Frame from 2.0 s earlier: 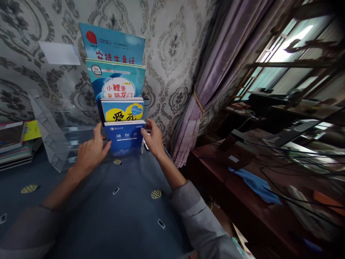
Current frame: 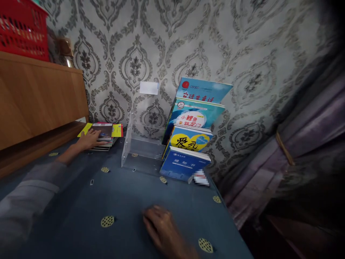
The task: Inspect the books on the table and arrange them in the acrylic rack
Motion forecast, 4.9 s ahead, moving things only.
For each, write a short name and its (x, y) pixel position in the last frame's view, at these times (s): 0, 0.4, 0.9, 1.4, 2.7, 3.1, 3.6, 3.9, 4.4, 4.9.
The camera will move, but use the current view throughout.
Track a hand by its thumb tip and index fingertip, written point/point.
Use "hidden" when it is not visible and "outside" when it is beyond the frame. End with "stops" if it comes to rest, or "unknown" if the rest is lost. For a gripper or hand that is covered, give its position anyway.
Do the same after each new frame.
paperback with blue illustrated cover and brown back: (101, 132) (101, 131) (100, 133) (100, 194) (151, 225) (154, 220) stops
left hand: (107, 140)/(102, 133) (100, 138)/(100, 137) (95, 143)/(102, 134) (78, 215)/(95, 197) (148, 208)/(148, 193) (150, 204)/(152, 192) (160, 202)/(170, 198) (160, 202)/(170, 197) (160, 207)/(171, 206) outside
right hand: (146, 218)/(141, 222) (148, 218)/(140, 217) (148, 219)/(142, 214) (149, 218)/(143, 214) (165, 201)/(161, 190) (173, 198)/(167, 187) stops

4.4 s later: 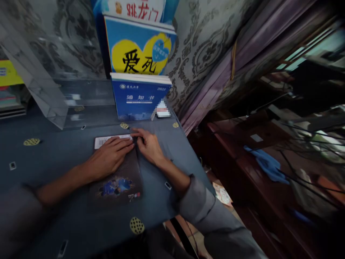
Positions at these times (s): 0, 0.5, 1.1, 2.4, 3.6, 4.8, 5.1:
left hand: (123, 153)/(135, 147) (132, 205)/(147, 192) (135, 195)/(146, 182) (92, 147)/(101, 140) (93, 149)/(102, 142) (97, 178)/(106, 165) (94, 174)/(93, 170)
right hand: (138, 139)/(128, 129) (137, 139)/(129, 129) (129, 143)/(122, 135) (99, 202)/(88, 192) (135, 206)/(126, 196) (139, 144)/(138, 139) (130, 143)/(131, 138)

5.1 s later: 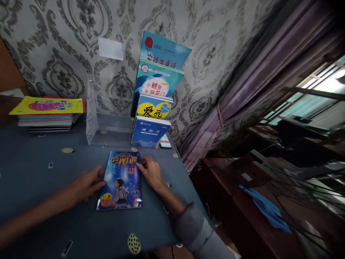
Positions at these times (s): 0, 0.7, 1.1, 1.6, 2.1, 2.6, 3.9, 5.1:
paperback with blue illustrated cover and brown back: (121, 179) (124, 167) stops
left hand: (107, 181)/(104, 180) (133, 162)/(136, 158) (117, 162)/(120, 156) (119, 163)/(122, 155) (135, 174)/(142, 166) (126, 211)/(149, 205) (122, 202)/(147, 197) (117, 153)/(120, 148)
right hand: (137, 162)/(139, 158) (139, 165)/(139, 155) (137, 164)/(132, 155) (137, 160)/(135, 152) (141, 154)/(138, 147) (138, 158)/(135, 150) (145, 177)/(135, 169) (135, 154)/(131, 149)

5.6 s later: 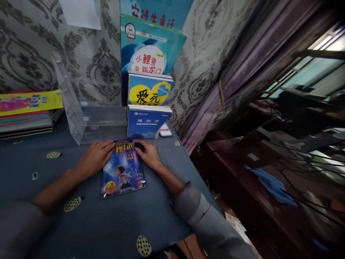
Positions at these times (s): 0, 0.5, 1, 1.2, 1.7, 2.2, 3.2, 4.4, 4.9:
left hand: (112, 151)/(116, 145) (126, 147)/(137, 142) (128, 151)/(137, 149) (130, 164)/(140, 163) (132, 185)/(147, 187) (102, 149)/(113, 146) (107, 151)/(113, 147) stops
right hand: (136, 148)/(132, 141) (141, 148)/(137, 134) (141, 146)/(134, 136) (138, 147)/(133, 137) (137, 148)/(133, 139) (127, 150)/(123, 145) (110, 183)/(109, 171) (131, 149)/(132, 140) (133, 149)/(133, 140)

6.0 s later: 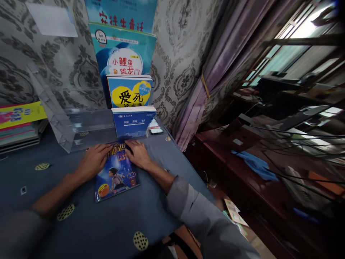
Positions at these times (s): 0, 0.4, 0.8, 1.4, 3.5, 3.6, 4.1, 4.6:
paperback with blue illustrated cover and brown back: (115, 170) (115, 170) (115, 170) (115, 170) (113, 173) (112, 174) (116, 174) (120, 178)
left hand: (107, 154)/(113, 148) (119, 149)/(127, 143) (118, 149)/(128, 143) (118, 149)/(127, 144) (98, 160)/(104, 155) (101, 161)/(107, 157) (104, 166)/(107, 157) (108, 165)/(109, 157)
right hand: (125, 150)/(124, 141) (131, 148)/(126, 136) (131, 148)/(127, 137) (132, 149)/(124, 140) (124, 166)/(126, 153) (124, 167)/(126, 153) (127, 162)/(127, 148) (130, 159)/(127, 153)

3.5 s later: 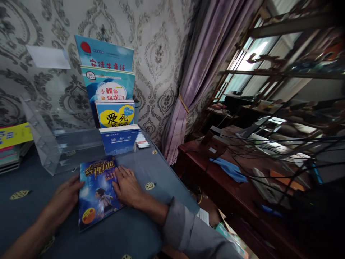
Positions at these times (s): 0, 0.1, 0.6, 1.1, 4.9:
paperback with blue illustrated cover and brown back: (100, 191) (99, 192) (102, 192) (106, 195) (112, 176)
left hand: (85, 178)/(91, 172) (88, 179)/(94, 175) (91, 185)/(94, 174) (95, 182)/(96, 174) unknown
right hand: (111, 183)/(113, 169) (111, 183)/(113, 169) (114, 178)/(114, 163) (117, 174)/(115, 169) (135, 179)/(132, 174)

